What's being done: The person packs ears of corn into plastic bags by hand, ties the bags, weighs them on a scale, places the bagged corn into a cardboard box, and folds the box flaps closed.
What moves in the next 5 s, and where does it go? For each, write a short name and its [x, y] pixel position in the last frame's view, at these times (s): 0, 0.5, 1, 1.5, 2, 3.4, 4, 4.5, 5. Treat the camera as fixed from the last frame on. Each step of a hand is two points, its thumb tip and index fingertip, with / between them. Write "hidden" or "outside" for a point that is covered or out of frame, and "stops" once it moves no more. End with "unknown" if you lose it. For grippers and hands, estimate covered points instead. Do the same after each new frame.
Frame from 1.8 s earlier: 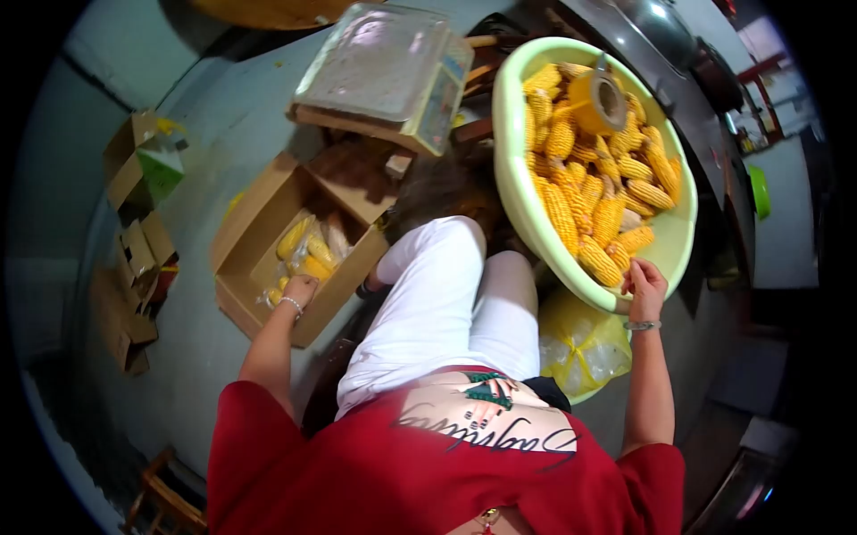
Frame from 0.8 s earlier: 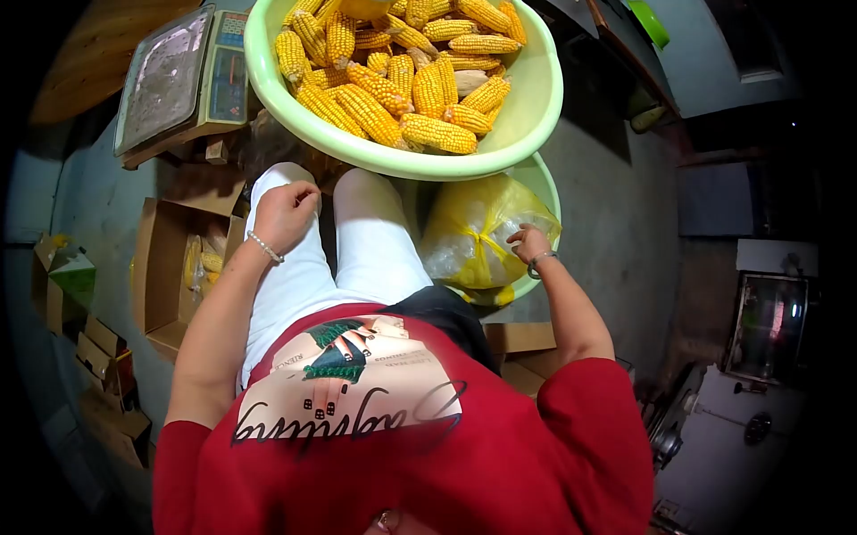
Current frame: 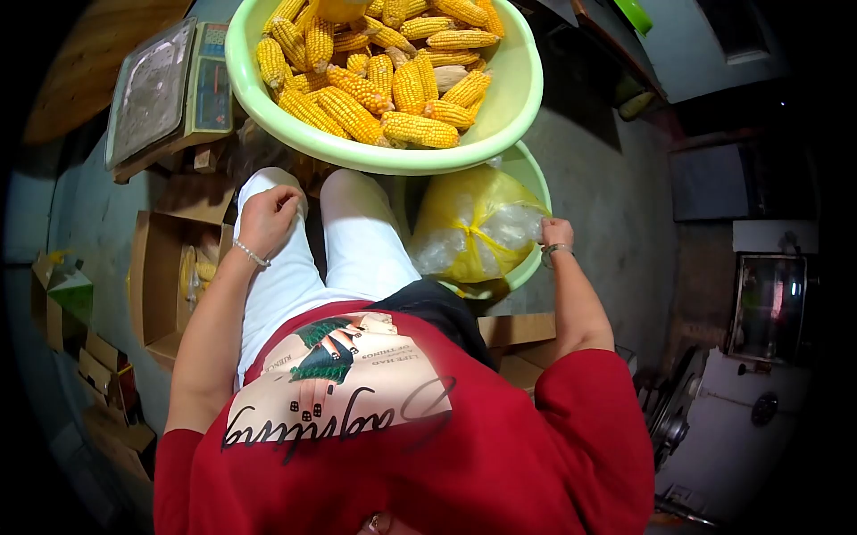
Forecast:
clear plastic bag: [530, 225] [544, 213] [489, 179] [350, 122] [318, 134] [367, 108] [347, 83] [312, 68] [309, 66]
right hand: [542, 220]/[543, 226] [590, 197]/[585, 194] [563, 108]/[536, 126] [448, 62]/[449, 55] [340, 139]/[333, 97] [378, 133]/[373, 83] [369, 111]/[355, 79] [468, 65]/[462, 62] [425, 101]/[424, 91]

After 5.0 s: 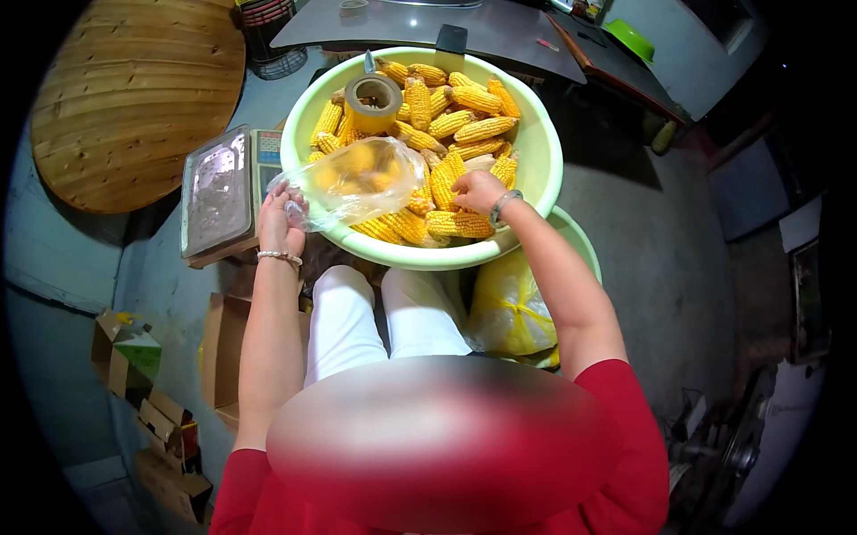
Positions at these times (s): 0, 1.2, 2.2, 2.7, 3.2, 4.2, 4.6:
clear plastic bag: [355, 183] [350, 190] [417, 208] [407, 209] [405, 209] [416, 211] [425, 216]
ear of corn: [408, 226] [387, 222] [487, 105] [402, 204] [388, 212] [394, 221] [409, 229]
left hand: [286, 190]/[287, 182] [305, 187]/[307, 184] [377, 204]/[380, 204] [356, 198]/[358, 195] [351, 197]/[348, 193] [350, 183]/[345, 182] [382, 186]/[387, 191]
right hand: [458, 200]/[456, 190] [405, 225]/[407, 214] [499, 125]/[483, 82] [432, 218]/[416, 191] [414, 213]/[409, 203] [500, 169]/[492, 166] [496, 194]/[491, 185]

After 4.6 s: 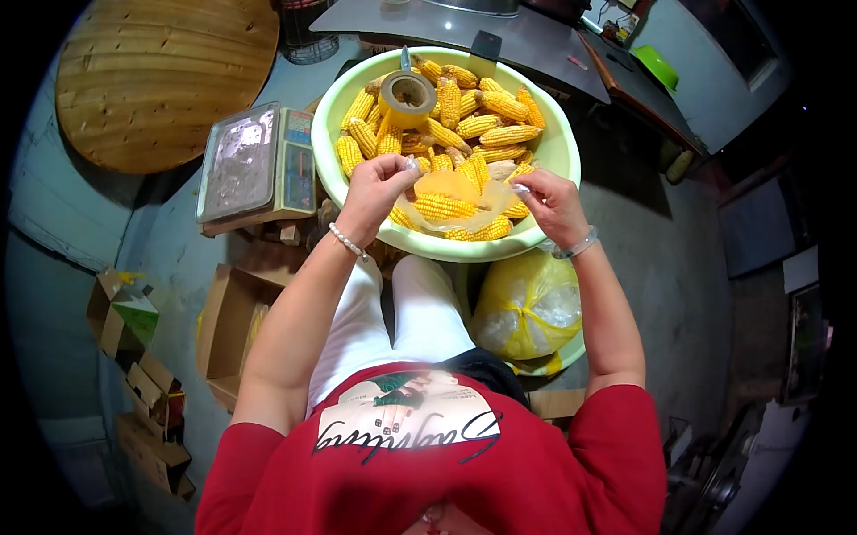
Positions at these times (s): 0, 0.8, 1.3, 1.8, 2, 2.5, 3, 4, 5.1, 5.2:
clear plastic bag: [453, 203] [473, 205] [468, 215] [466, 214] [450, 211] [361, 174] [222, 165] [229, 153] [210, 158] [210, 158]
ear of corn: [443, 207] [458, 211] [463, 216] [459, 224] [447, 217] [387, 214] [244, 190] [240, 168] stops
left hand: [417, 169]/[420, 175] [438, 196]/[432, 186] [476, 198]/[477, 175] [472, 187]/[467, 183] [467, 173]/[459, 171] [351, 75]/[362, 86] [206, 78]/[212, 83] [226, 174]/[224, 171] [319, 271]/[319, 266] [340, 276]/[341, 272]
right hand: [521, 191]/[517, 183] [532, 199]/[524, 193] [498, 193]/[499, 183] [503, 183]/[504, 176] [511, 192]/[510, 189] [503, 203]/[501, 202] stops

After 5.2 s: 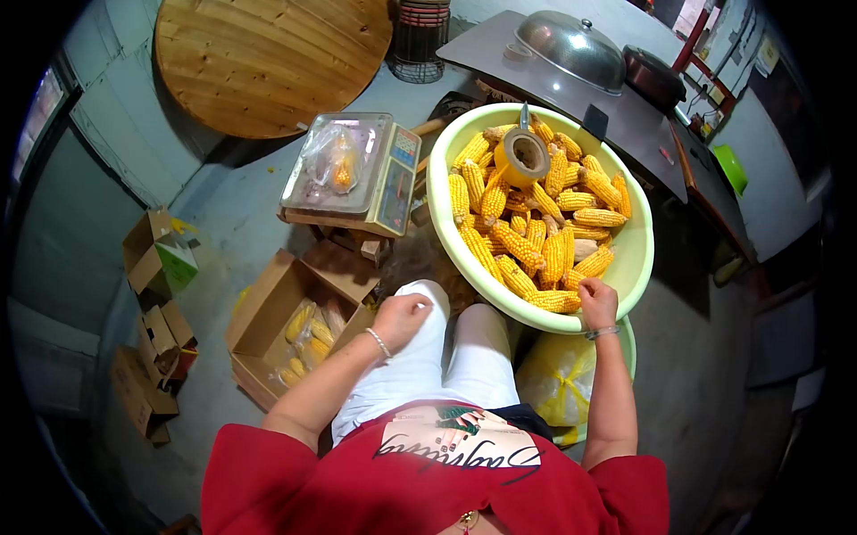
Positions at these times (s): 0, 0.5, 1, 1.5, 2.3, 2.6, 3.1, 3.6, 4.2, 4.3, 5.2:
clear plastic bag: [336, 159] [336, 159] [336, 159] [336, 159] [336, 159] [350, 140] [357, 147] [351, 145] [382, 107] [402, 106] [569, 284]
ear of corn: [343, 170] [343, 170] [343, 170] [343, 170] [343, 170] [343, 170] [344, 170] [343, 167] [380, 136] [394, 135] [536, 288]
left hand: [428, 310]/[427, 306] [435, 313]/[434, 311] [435, 312]/[434, 310] [435, 312]/[434, 310] [382, 240]/[381, 236] [340, 137]/[331, 111] [360, 114]/[370, 96] [359, 92]/[359, 94] [365, 45]/[369, 45] [386, 31]/[391, 30] [574, 247]/[569, 245]
right hand: [582, 286]/[582, 284] [582, 286]/[582, 284] [582, 285]/[583, 285] [582, 285]/[582, 285] [581, 286]/[581, 285] [581, 286]/[581, 285] [581, 286]/[582, 284] [580, 286]/[581, 284] [581, 285]/[581, 284] [582, 285]/[582, 285] [584, 281]/[586, 267]

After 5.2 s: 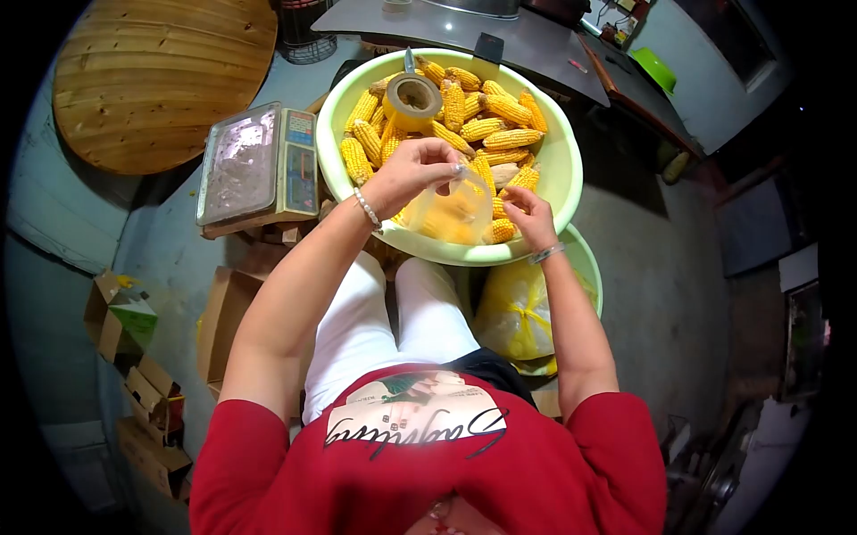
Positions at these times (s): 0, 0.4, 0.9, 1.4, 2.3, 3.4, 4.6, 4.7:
clear plastic bag: [453, 210] [445, 213] [446, 215] [439, 225] [449, 223] [440, 218] [454, 218] [444, 209]
left hand: [462, 170]/[456, 170] [463, 170]/[459, 167] [455, 175]/[453, 169] [485, 188]/[477, 171] [442, 189]/[453, 183] [426, 180]/[426, 176] [459, 193]/[458, 183] [450, 182]/[451, 174]
right hand: [504, 206]/[504, 191] [463, 205]/[453, 174] [477, 179]/[463, 181] [463, 193]/[461, 204] [467, 201]/[460, 194] [467, 198]/[463, 183] [504, 191]/[497, 194] [498, 196]/[492, 201]

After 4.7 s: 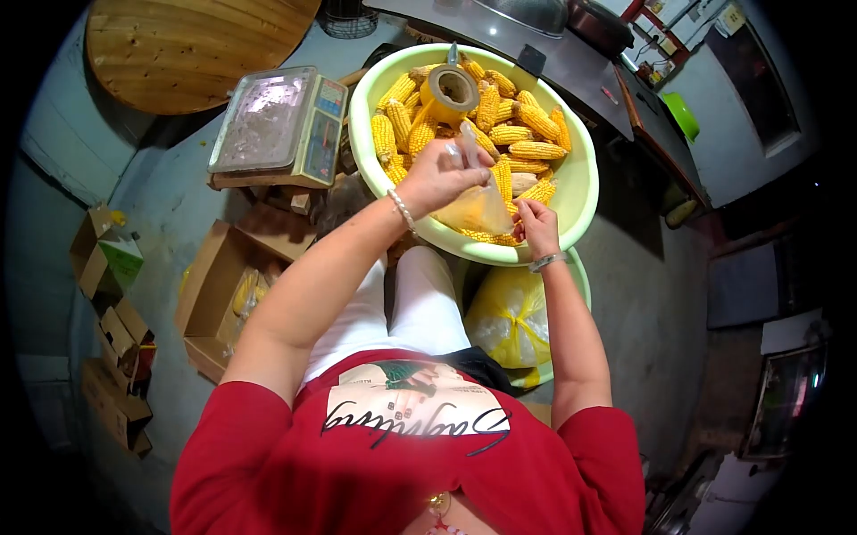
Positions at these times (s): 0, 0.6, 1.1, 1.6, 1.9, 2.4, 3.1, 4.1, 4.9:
clear plastic bag: [473, 201] [278, 228] [243, 287] [252, 283] [258, 281] [257, 284] [255, 302] [242, 316] [242, 325]
ear of corn: [469, 215] [287, 228] [247, 292] [256, 288] [261, 283] [261, 287] [257, 304] [248, 320] [248, 328]
left hand: [487, 175]/[488, 168] [269, 172]/[271, 166] [237, 263]/[235, 258] [239, 272]/[241, 269] [242, 267]/[245, 266] [247, 286]/[252, 289] [243, 307]/[243, 313] [238, 328]/[235, 328] [236, 340]/[233, 343]
right hand: [519, 201]/[511, 205] [502, 214]/[498, 215] [498, 217]/[496, 217] stops

